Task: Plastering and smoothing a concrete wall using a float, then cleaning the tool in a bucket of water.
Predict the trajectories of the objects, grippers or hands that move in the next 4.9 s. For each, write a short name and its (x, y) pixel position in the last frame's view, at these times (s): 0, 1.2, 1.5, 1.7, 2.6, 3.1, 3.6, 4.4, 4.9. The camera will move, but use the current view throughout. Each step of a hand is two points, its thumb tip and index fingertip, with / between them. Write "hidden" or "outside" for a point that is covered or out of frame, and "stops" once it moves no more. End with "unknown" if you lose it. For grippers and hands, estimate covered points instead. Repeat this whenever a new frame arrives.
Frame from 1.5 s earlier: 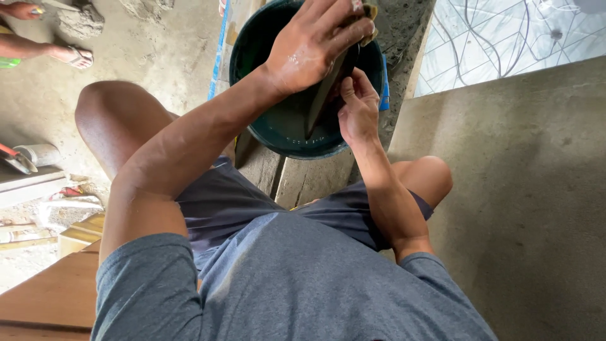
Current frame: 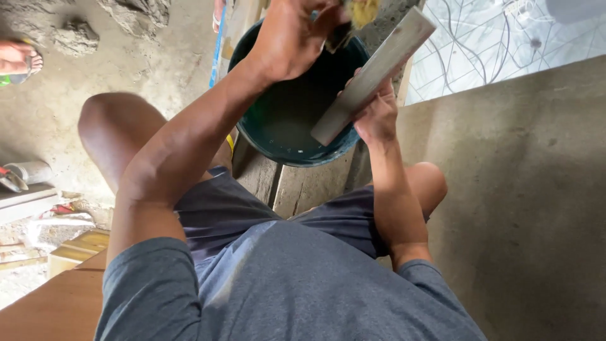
long wooden float: (373, 78) (400, 76) (413, 79) (424, 73) (365, 68) (346, 58) (332, 57) (336, 89) (392, 62)
yellow-green sponge: (356, 15) (334, 113) (301, 105) hidden hidden (303, 49) (323, 23) (359, 60) (328, 126)
left hand: (342, 16)/(354, 11) (330, 108)/(340, 111) (293, 108)/(300, 103) (303, 84)/(302, 88) (314, 90)/(302, 97) (306, 52)/(314, 38) (325, 34)/(317, 28) (350, 54)/(363, 52) (316, 126)/(326, 129)
right hand: (371, 85)/(370, 68) (394, 74)/(406, 60) (421, 75)/(431, 61) (422, 73)/(421, 64) (369, 72)/(371, 65) (352, 73)/(351, 61) (340, 80)/(340, 68) (345, 86)/(348, 68) (397, 69)/(402, 52)

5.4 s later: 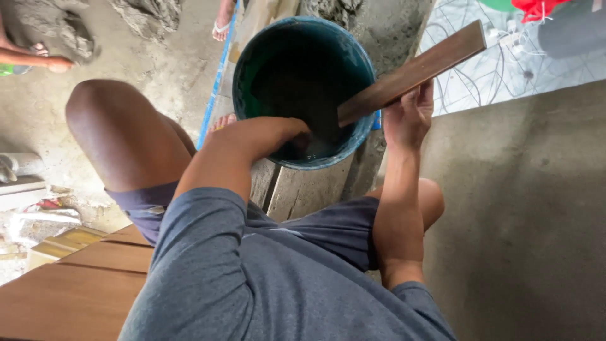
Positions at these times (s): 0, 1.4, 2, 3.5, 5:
long wooden float: (409, 76) (376, 68) hidden (402, 92) (381, 84)
yellow-green sponge: hidden (318, 77) (355, 62) (326, 99) hidden
left hand: (312, 114)/(317, 115) (324, 87)/(326, 77) (352, 74)/(358, 27) (337, 101)/(338, 114) (330, 97)/(320, 108)
right hand: (416, 85)/(423, 65) (374, 88)/(378, 72) (346, 92)/(343, 84) (404, 98)/(420, 83) (389, 92)/(390, 78)

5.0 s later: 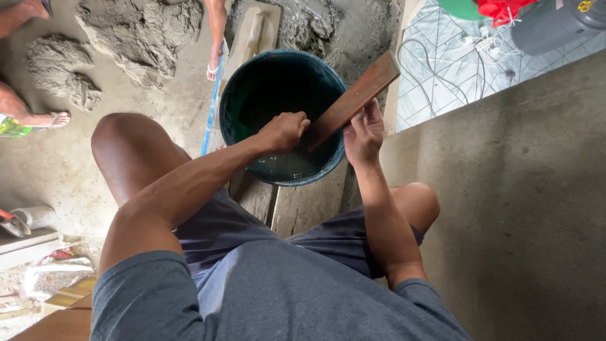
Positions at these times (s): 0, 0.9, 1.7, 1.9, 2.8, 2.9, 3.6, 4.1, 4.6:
long wooden float: (352, 101) (330, 99) (311, 103) (311, 107) (377, 85) (382, 88) (344, 72) (328, 97) (334, 87)
yellow-green sponge: hidden (305, 62) (275, 52) (307, 68) (313, 120) (308, 130) (261, 46) (316, 68) (326, 64)
left hand: (310, 119)/(303, 131) (318, 71)/(307, 48) (271, 32)/(290, 42) (302, 69)/(306, 66) (321, 123)/(319, 113) (314, 136)/(312, 128) (286, 40)/(279, 39) (315, 71)/(313, 62) (323, 89)/(319, 66)
right hand: (360, 107)/(360, 95) (336, 112)/(332, 106) (319, 118)/(321, 111) (320, 119)/(322, 111) (381, 100)/(381, 91) (395, 96)/(394, 85) (340, 109)/(355, 90) (329, 117)/(333, 101) (339, 114)/(346, 97)

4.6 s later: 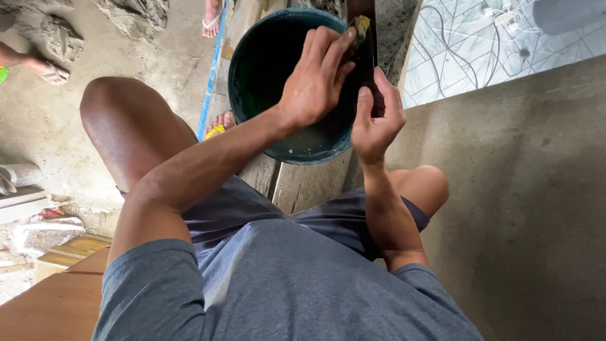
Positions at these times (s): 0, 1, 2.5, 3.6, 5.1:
long wooden float: (365, 59) (385, 75) (346, 91) (405, 80) (359, 78)
yellow-green sponge: (359, 30) (372, 94) hidden hidden hidden
left hand: (352, 59)/(351, 31) (362, 114)/(370, 98) unknown
right hand: (367, 90)/(377, 71) (398, 83)/(399, 79) (360, 94)/(345, 90) (408, 85)/(400, 93) (375, 80)/(359, 76)

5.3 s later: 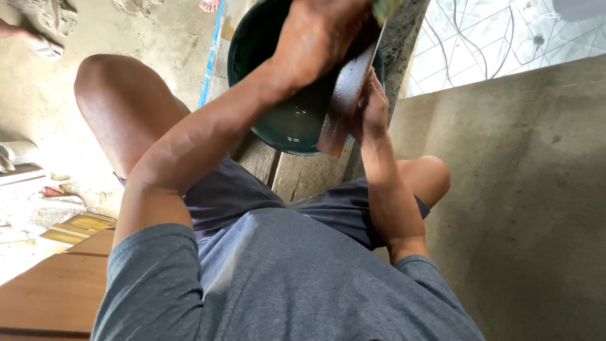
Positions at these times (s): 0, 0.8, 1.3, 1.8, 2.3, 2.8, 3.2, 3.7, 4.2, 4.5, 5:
long wooden float: (352, 76) (425, 69) (423, 68) (415, 68) (413, 65) (397, 71) (398, 77) (400, 79) (403, 68) (390, 68) (384, 62)
yellow-green sponge: (383, 9) (335, 41) (314, 54) (319, 93) (312, 69) hidden hidden hidden hidden (327, 41) outside
left hand: (357, 8)/(351, 23) (331, 141)/(343, 133) (304, 33)/(306, 39) (332, 89)/(329, 75) (327, 71)/(327, 66) (318, 56)/(324, 69) (320, 57)/(308, 82) (298, 93)/(314, 71) (305, 88)/(318, 71) (334, 45)/(327, 29) outside
right hand: (369, 72)/(352, 67) (430, 64)/(437, 40) (424, 66)/(426, 51) (412, 70)/(410, 84) (402, 72)/(401, 62) (405, 72)/(396, 74) (415, 71)/(401, 77) (413, 68)/(405, 85) (418, 68)/(396, 74) (404, 69)/(391, 71) (396, 71)/(379, 72)

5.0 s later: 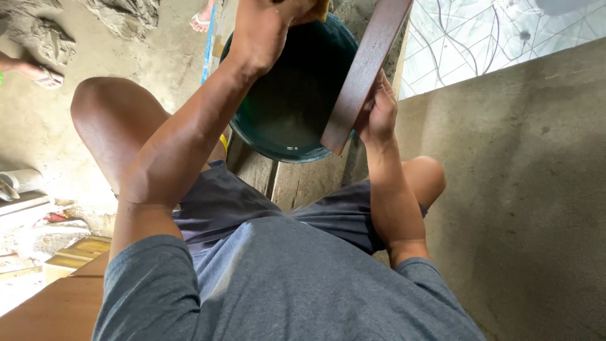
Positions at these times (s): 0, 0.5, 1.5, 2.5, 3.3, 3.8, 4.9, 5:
long wooden float: (366, 66) (344, 79) (366, 70) (347, 85) (383, 75) (361, 80) (404, 76) (405, 74)
yellow-green sponge: (317, 9) (331, 14) (360, 25) (370, 52) (329, 30) hidden (301, 104) (302, 98)
right hand: (379, 74)/(362, 76) (360, 81)/(345, 72) (379, 78)/(370, 83) (385, 74)/(369, 49) (384, 80)/(378, 69) (355, 87)/(349, 70) (407, 74)/(409, 57) (407, 74)/(414, 53)

